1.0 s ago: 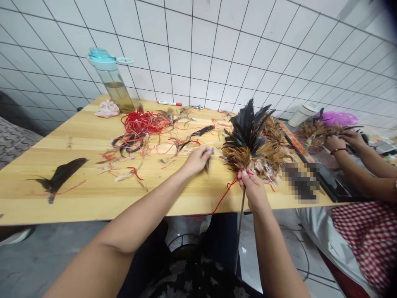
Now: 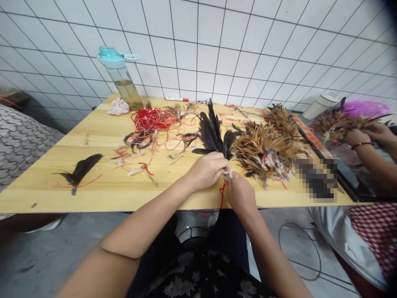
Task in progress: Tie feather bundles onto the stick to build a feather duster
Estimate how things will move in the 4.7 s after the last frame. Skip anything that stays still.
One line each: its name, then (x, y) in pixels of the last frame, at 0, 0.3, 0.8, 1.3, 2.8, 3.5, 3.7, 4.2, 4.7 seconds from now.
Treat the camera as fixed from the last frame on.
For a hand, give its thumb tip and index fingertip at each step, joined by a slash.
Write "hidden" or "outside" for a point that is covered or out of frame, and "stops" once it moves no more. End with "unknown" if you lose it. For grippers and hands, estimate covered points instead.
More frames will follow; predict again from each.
black feather duster on a stick: (218, 149) (213, 149) (208, 151) (220, 143) (213, 150) (209, 149) (211, 149) (219, 148) (235, 153)
red binding string: (222, 194) (222, 196) (220, 198) (222, 193) hidden (214, 202) (217, 205) stops
left hand: (224, 168)/(227, 173) (222, 169)/(224, 175) (222, 176)/(220, 180) (221, 168)/(230, 159) (218, 171)/(222, 175) (217, 175)/(222, 179) (219, 176)/(217, 189) (223, 177)/(226, 180) (226, 172)/(227, 175)
right hand: (229, 178)/(228, 179) (226, 181)/(225, 181) (224, 183)/(222, 186) (231, 175)/(226, 182) (216, 182)/(215, 176) (216, 182)/(212, 181) (219, 181)/(213, 186) (219, 177)/(220, 188) (229, 179)/(230, 188)

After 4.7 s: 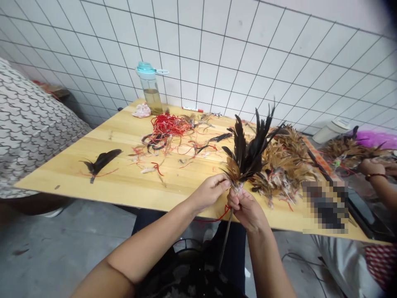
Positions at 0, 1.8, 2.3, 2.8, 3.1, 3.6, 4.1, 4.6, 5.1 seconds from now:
black feather duster on a stick: (244, 166) (316, 187) (289, 176) (279, 171) (252, 166) (243, 166) (244, 164) (249, 151) (222, 120)
red binding string: (223, 214) (263, 231) (255, 230) (250, 228) (247, 228) (242, 227) (244, 226) (250, 212) (224, 182)
small brown feather bundle: hidden hidden (249, 176) (261, 191) (256, 192) (252, 194) (249, 193) (249, 180) hidden
right hand: (236, 190)/(235, 199) (297, 212)/(291, 224) (274, 198)/(269, 205) unknown

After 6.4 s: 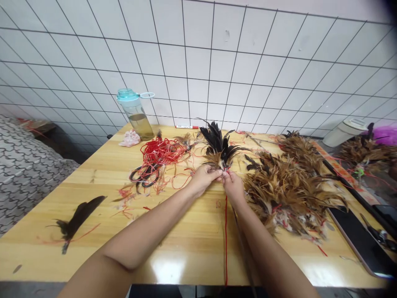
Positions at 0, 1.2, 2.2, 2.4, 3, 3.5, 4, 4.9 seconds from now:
black feather duster on a stick: (220, 152) (228, 145) (259, 155) (255, 158) (258, 161) (232, 193) (255, 170) (238, 157)
red binding string: (226, 232) (226, 231) (205, 229) (205, 230) (187, 251) (165, 256) (175, 260) (192, 267)
left hand: (225, 171)/(221, 174) (228, 172)/(227, 176) (226, 181)/(225, 185) (224, 182)/(223, 187) (226, 209)/(219, 217) (220, 189)/(221, 192) unknown
right hand: (223, 172)/(223, 179) (226, 170)/(228, 179) (265, 180)/(260, 184) (264, 182)/(259, 181) (267, 184)/(263, 189) (264, 204)/(259, 205) (278, 211)/(273, 222) (254, 180)/(251, 181)

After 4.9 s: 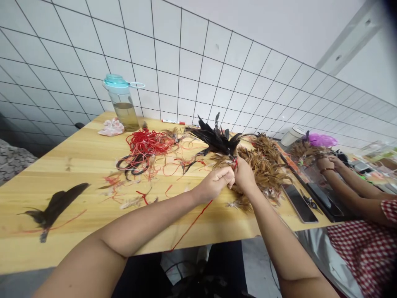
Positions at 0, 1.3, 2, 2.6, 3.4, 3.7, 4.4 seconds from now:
black feather duster on a stick: (223, 147) (229, 159) (227, 208) (260, 129) (242, 117) (216, 127) (222, 129)
red binding string: (195, 219) (188, 202) (181, 179) (177, 212) (235, 205) (218, 199) (205, 199)
left hand: (234, 172)/(230, 184) (201, 135)/(201, 142) (185, 125)/(182, 131) (205, 161)/(203, 168) (215, 158)/(217, 153) (228, 164)/(221, 155) (212, 151)/(214, 160)
right hand: (235, 164)/(233, 165) (255, 171)/(251, 173) (264, 196)/(259, 204) (257, 161)/(254, 172) (239, 141)/(245, 148) (216, 150)/(220, 156) (217, 153)/(221, 155)

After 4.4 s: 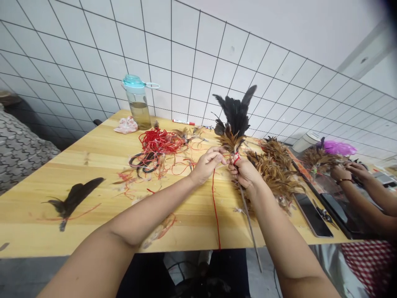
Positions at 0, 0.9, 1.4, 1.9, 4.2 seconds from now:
black feather duster on a stick: (234, 132) (218, 139) (221, 139) (220, 143) (237, 144)
red binding string: (215, 203) (211, 205) (211, 205) (211, 205) (214, 217)
left hand: (223, 155)/(225, 164) (217, 158)/(216, 163) (227, 162)/(228, 162) (226, 159)/(224, 164) (236, 170)/(235, 175)
right hand: (228, 157)/(231, 159) (221, 166)/(221, 171) unknown

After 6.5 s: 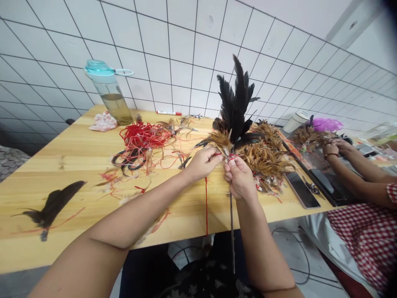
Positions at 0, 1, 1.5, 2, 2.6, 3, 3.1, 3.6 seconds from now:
black feather duster on a stick: (233, 131) (300, 154) (296, 167) (235, 160) (220, 163) (219, 161) (216, 161) (229, 150)
red binding string: (207, 205) (232, 213) (272, 216) hidden hidden hidden hidden (236, 218)
small brown feather bundle: hidden (251, 193) (250, 192) (245, 184) (228, 183) (224, 182) (222, 182) (229, 172)
left hand: (222, 156)/(219, 162) (216, 159)/(220, 159) (235, 192)/(232, 193) (249, 191)/(243, 186) (233, 187)/(229, 185) (230, 188)/(227, 187) (228, 188)/(226, 190) (225, 182)/(218, 176)
right hand: (228, 158)/(231, 164) (287, 182)/(287, 189) (283, 191)/(280, 197) (236, 186)/(234, 192) (228, 192)/(225, 192) (227, 191)/(223, 195) (226, 191)/(224, 198) (231, 182)/(231, 190)

